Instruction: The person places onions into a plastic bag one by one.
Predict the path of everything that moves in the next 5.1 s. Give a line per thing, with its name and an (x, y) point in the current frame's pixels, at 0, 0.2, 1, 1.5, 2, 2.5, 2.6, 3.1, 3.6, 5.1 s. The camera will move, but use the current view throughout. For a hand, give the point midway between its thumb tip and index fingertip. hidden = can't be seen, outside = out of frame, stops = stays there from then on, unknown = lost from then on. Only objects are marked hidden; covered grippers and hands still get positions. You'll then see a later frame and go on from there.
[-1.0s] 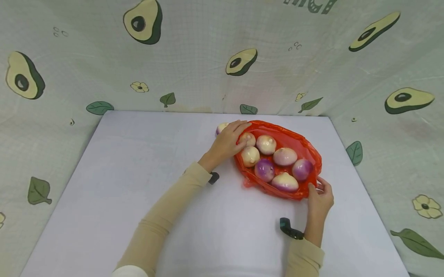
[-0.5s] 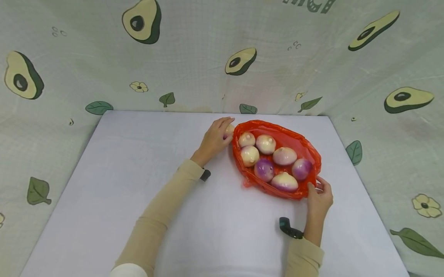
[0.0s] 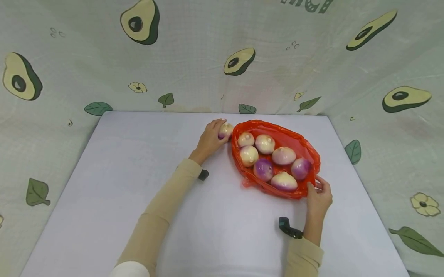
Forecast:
white and purple peeled onion: (225, 131) (225, 131) (225, 131) (225, 131) (223, 134) (221, 139) (221, 140) (220, 145) (219, 152) (225, 151)
left hand: (228, 128) (228, 129) (228, 129) (228, 130) (225, 133) (223, 138) (223, 139) (222, 145) (220, 151) (226, 153)

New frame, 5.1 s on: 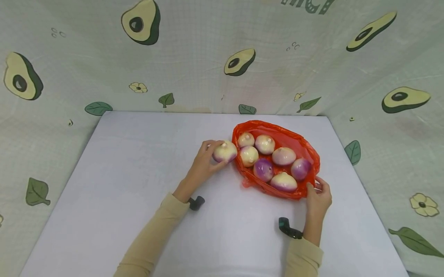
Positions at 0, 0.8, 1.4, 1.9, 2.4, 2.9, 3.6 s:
white and purple peeled onion: (225, 152) (233, 154) (252, 158) (269, 160) (278, 160) stops
left hand: (226, 153) (236, 155) (255, 159) (273, 161) (284, 159) (287, 160) (284, 162)

